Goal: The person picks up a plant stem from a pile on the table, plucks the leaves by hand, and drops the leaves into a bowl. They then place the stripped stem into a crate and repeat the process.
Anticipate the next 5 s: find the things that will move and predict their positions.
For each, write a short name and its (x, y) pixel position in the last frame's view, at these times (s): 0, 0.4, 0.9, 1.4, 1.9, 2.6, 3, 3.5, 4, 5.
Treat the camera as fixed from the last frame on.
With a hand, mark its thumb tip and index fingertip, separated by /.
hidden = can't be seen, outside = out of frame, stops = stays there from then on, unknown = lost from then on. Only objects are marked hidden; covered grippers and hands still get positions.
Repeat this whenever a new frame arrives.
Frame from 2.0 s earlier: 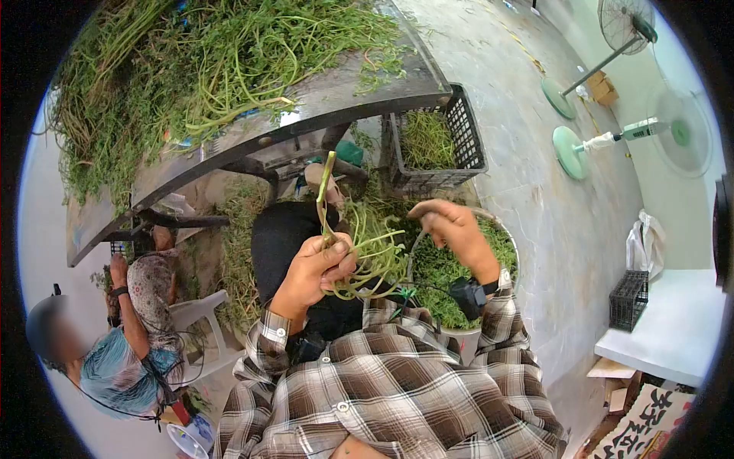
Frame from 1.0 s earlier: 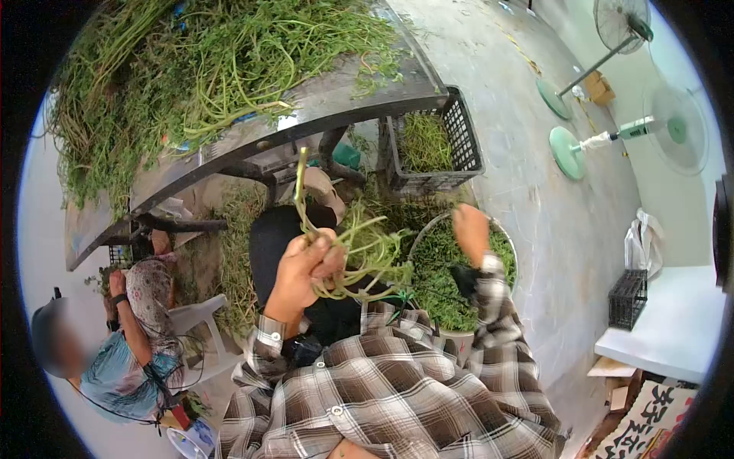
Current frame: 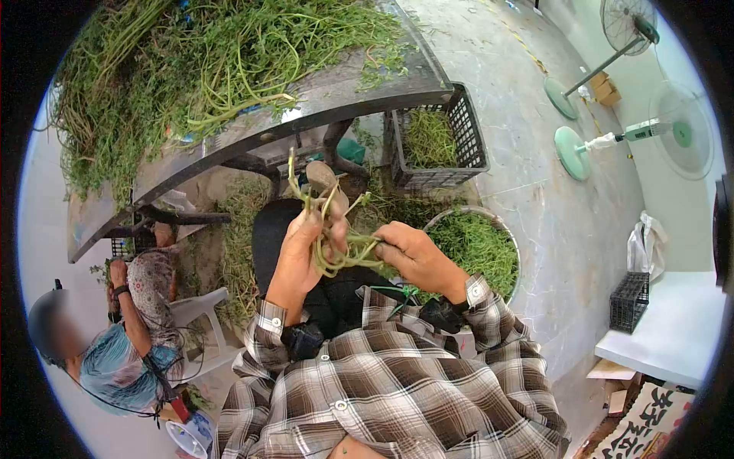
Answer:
bunch of green plant stems: (336, 233) (343, 220) (343, 219) (332, 224) (344, 224) (329, 225) (338, 227) (327, 225) (332, 225) (325, 223)
left hand: (307, 206)/(340, 207) (348, 220)/(356, 211) (339, 214)/(348, 228) (302, 206)/(307, 232) (321, 212)/(327, 237) (298, 209)/(306, 236) (318, 214)/(321, 238) (288, 208)/(294, 236) (289, 208)/(296, 235) (282, 206)/(293, 230)
right hand: (379, 252)/(379, 246) (369, 248)/(367, 236) (382, 241)/(380, 233) (448, 207)/(442, 213) (377, 225)/(369, 210) (377, 259)/(367, 246) (384, 239)/(383, 229) (481, 238)/(483, 238) (410, 257)/(401, 231) (370, 263)/(365, 245)

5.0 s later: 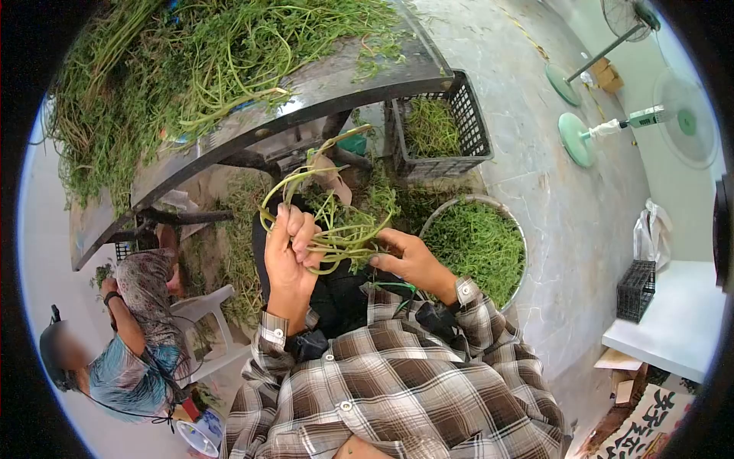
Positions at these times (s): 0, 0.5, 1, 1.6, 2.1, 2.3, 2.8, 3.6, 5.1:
bunch of green plant stems: (325, 220) (327, 218) (319, 206) (355, 215) (327, 213) (313, 202) (319, 207) (318, 209) (292, 210)
left hand: (279, 205)/(291, 230) (286, 206)/(300, 229) (296, 192)/(308, 212) (367, 218)/(366, 244) (304, 201)/(311, 227) (280, 185)/(295, 209) (281, 195)/(299, 218) (286, 195)/(301, 217) (239, 202)/(253, 231)
right hand: (373, 259)/(367, 241) (391, 242)/(392, 236) (439, 213)/(433, 222) (382, 237)/(384, 234) (428, 210)/(428, 219) (410, 221)/(396, 223) (349, 257)/(342, 234) (351, 244)/(346, 236) (418, 223)/(418, 194)

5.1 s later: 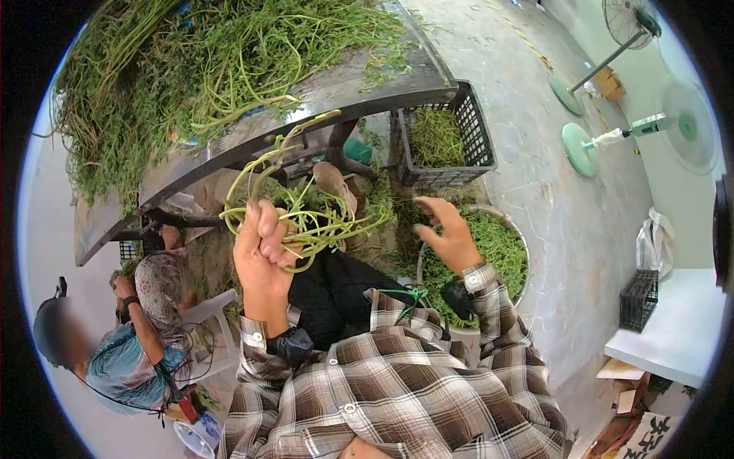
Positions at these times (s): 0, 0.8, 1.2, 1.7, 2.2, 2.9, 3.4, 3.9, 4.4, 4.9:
bunch of green plant stems: (298, 212) (316, 222) (243, 213) (311, 230) (292, 232) (328, 218) (251, 216) (332, 215) (360, 218) (371, 224)
left hand: (247, 202)/(260, 231) (285, 214)/(295, 234) (189, 213)/(206, 243) (251, 249)/(267, 281) (229, 241)/(248, 284) (294, 215)/(302, 247) (186, 224)/(200, 257) (341, 211)/(356, 220) (366, 226)/(376, 223) (380, 240)/(386, 234)
right hand: (421, 229)/(420, 201) (421, 229)/(423, 227) (479, 228)/(477, 238) (477, 231)/(478, 227) (382, 242)/(376, 203) (386, 231)/(389, 228) (477, 228)/(476, 237) (435, 205)/(434, 220) (382, 238)/(383, 249) (373, 260)/(374, 270)

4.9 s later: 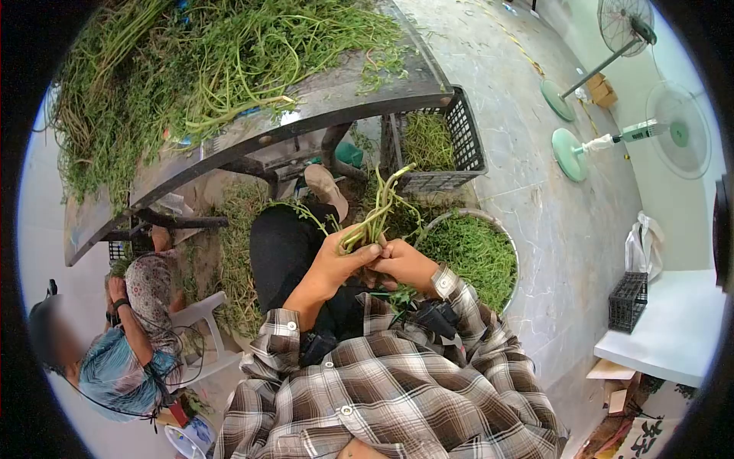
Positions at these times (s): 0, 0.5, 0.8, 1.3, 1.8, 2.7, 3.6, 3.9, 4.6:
bunch of green plant stems: (367, 227) (372, 236) (375, 247) (332, 222) (319, 219) (321, 222) (280, 218) (281, 217) (318, 223)
left hand: (376, 244)/(381, 237) (377, 242)/(373, 262) (380, 257)/(373, 263) (298, 207)/(305, 236) (261, 205)/(271, 228) (269, 207)/(277, 229) (219, 209)/(226, 224) (221, 210)/(235, 223) (312, 219)/(318, 240)
right hand: (368, 263)/(369, 273) (377, 272)/(379, 268) (412, 258)/(413, 255) (460, 262)/(463, 250) (339, 271)/(347, 216) (325, 255)/(324, 213) (367, 252)/(363, 243) (372, 254)/(368, 249) (377, 255)/(375, 249)

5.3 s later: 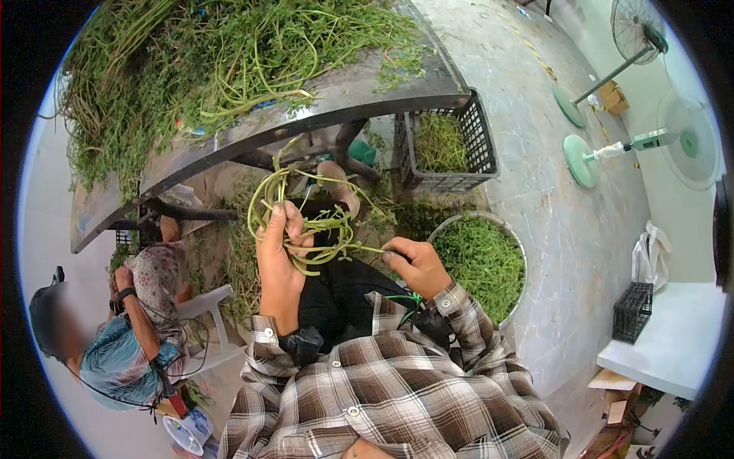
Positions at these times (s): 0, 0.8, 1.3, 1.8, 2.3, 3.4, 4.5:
bunch of green plant stems: (304, 220) (305, 214) (319, 203) (318, 204) (332, 207) (336, 215) (340, 224)
left hand: (276, 206)/(290, 217) (240, 206)/(256, 221) (333, 218)/(335, 213) (314, 210)/(322, 232) (314, 209)/(324, 225) (348, 235)/(353, 239) (353, 235)/(358, 222)
right hand: (387, 258)/(386, 254) (417, 237)/(415, 233) (431, 206)/(425, 216) (362, 247)/(364, 254) (403, 257)/(403, 253) (373, 248)/(355, 211) (369, 207)/(352, 208)

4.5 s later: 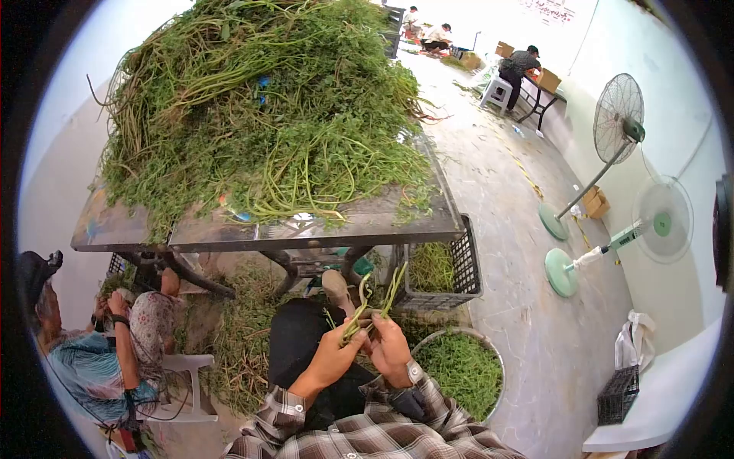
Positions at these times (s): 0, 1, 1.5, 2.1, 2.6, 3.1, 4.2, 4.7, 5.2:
bunch of green plant stems: (353, 325) (348, 323) (336, 322) (336, 327) (351, 329) (343, 316) (325, 318) (334, 322) (353, 330)
stripped branching green stem: (388, 308) (377, 312) (405, 307) (374, 322) (376, 316) (404, 337) (449, 334) (466, 263) hidden
left hand: (365, 335)/(368, 325) (358, 332)/(359, 312) (345, 327)/(352, 319) (338, 317)/(355, 316) (354, 336)/(363, 339) (348, 314)/(358, 302) (316, 301)/(325, 323) (322, 319)/(329, 343) (353, 336)/(351, 355)
right hand: (378, 315)/(364, 314) (364, 330)/(358, 324) (395, 310)/(391, 313) (367, 335)/(358, 329) (384, 329)/(387, 328) (400, 346)/(399, 353) (459, 315)/(453, 325) (478, 259)/(482, 251) (390, 307)/(376, 309)

